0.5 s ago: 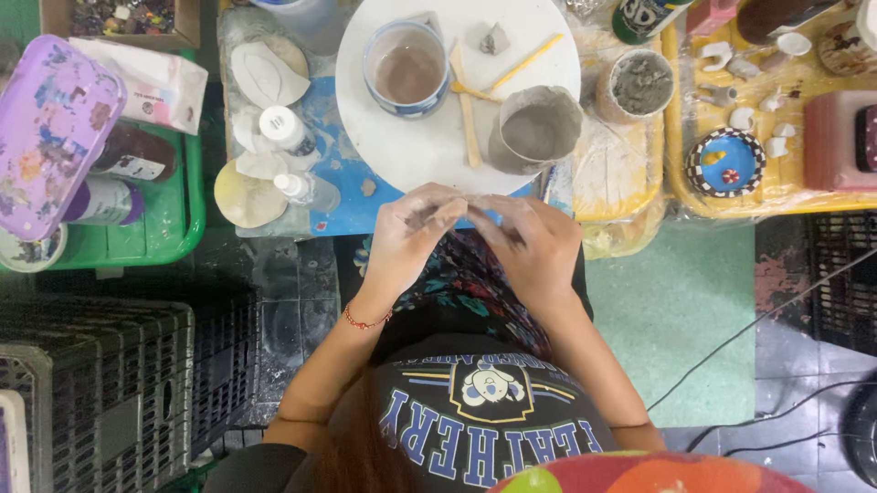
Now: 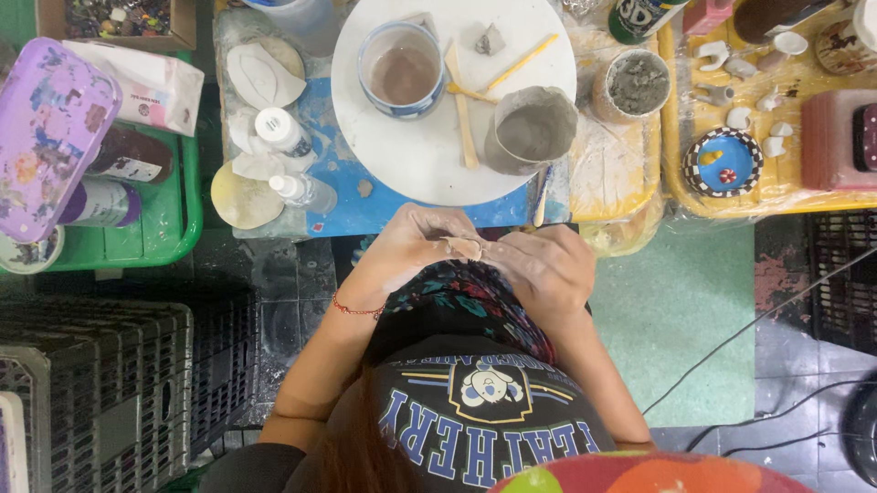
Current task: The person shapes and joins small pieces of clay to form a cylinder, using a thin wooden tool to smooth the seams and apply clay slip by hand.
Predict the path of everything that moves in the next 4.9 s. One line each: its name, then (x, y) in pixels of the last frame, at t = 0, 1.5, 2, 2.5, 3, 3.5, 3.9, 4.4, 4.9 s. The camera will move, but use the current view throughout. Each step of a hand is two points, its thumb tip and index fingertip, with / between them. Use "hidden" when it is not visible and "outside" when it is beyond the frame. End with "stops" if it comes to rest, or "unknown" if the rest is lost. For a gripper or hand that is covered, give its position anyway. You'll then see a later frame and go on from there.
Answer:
gray hollow clay cylinder: (530, 130) (530, 130) (511, 146) (516, 147) (506, 149) (503, 158) (502, 158) stops
small pinch of gray clay: (474, 248) (566, 177) (582, 170) (596, 187) (557, 212) (535, 215) (530, 192) (512, 189) hidden
left hand: (472, 248)/(478, 246) (511, 188)/(478, 106) (510, 201)/(485, 94) (504, 167)/(508, 104) (491, 172)/(513, 126) (495, 195)/(506, 131) (496, 196)/(503, 130) (489, 193)/(501, 133) (488, 192)/(498, 137)
right hand: (494, 249)/(497, 245) (568, 173)/(578, 175) (557, 174)/(592, 166) (601, 183)/(624, 181) (564, 211)/(579, 205) (550, 213)/(564, 206) (550, 202)/(561, 189) (527, 199)/(531, 179) (513, 208)/(515, 187)

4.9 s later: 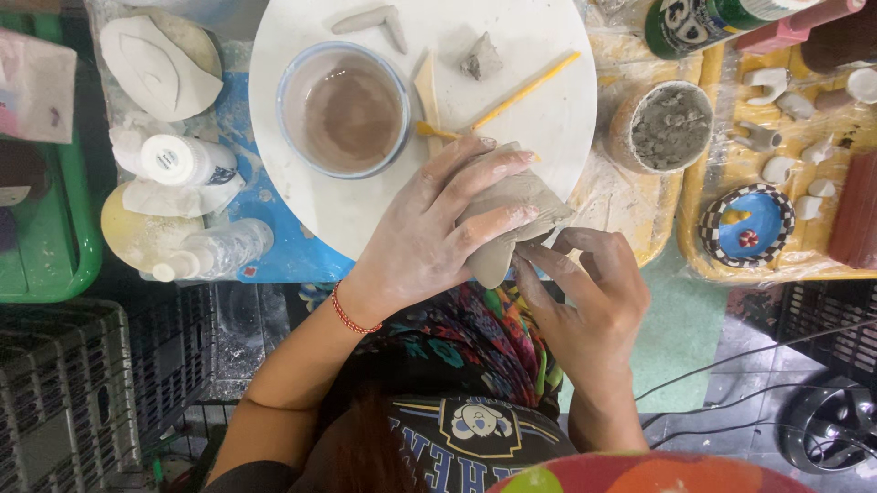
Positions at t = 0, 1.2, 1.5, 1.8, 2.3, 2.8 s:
right hand: (520, 264)/(529, 247) (552, 305)/(576, 284) (567, 287)/(577, 277) (557, 285)/(570, 283) (571, 271)/(570, 264) (561, 266)/(577, 260)

